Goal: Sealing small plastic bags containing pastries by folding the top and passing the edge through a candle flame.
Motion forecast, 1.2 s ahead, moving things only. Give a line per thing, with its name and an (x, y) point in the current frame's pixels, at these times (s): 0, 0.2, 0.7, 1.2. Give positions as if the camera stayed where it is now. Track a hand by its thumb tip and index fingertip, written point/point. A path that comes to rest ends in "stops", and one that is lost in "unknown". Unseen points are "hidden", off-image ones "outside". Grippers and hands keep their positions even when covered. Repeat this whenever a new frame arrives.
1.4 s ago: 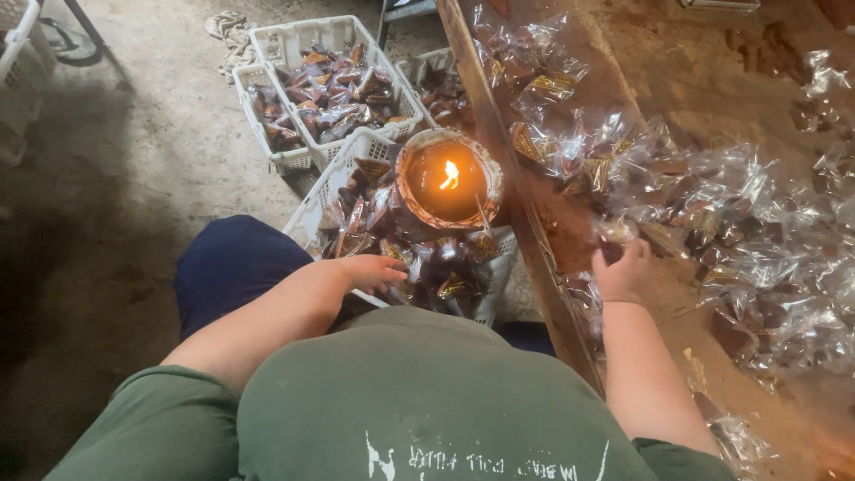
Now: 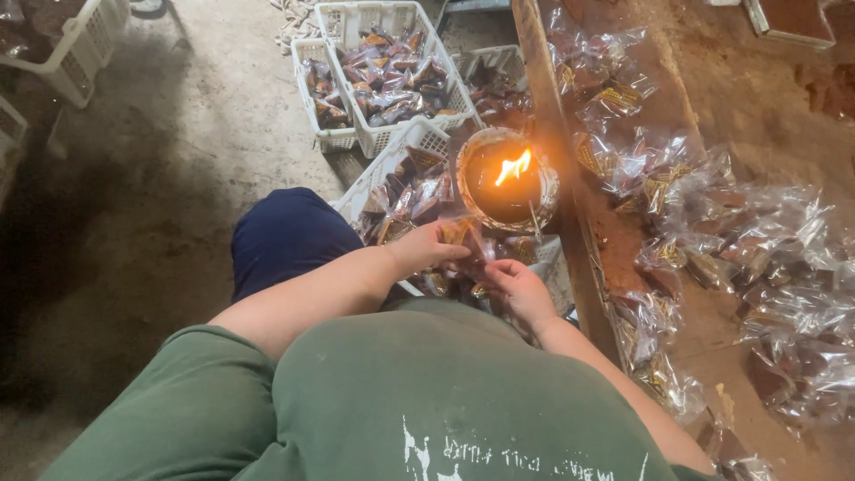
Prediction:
right hand: (485, 267)/(491, 264) (501, 254)/(505, 255) (487, 264)/(492, 263) (484, 266)/(490, 268)

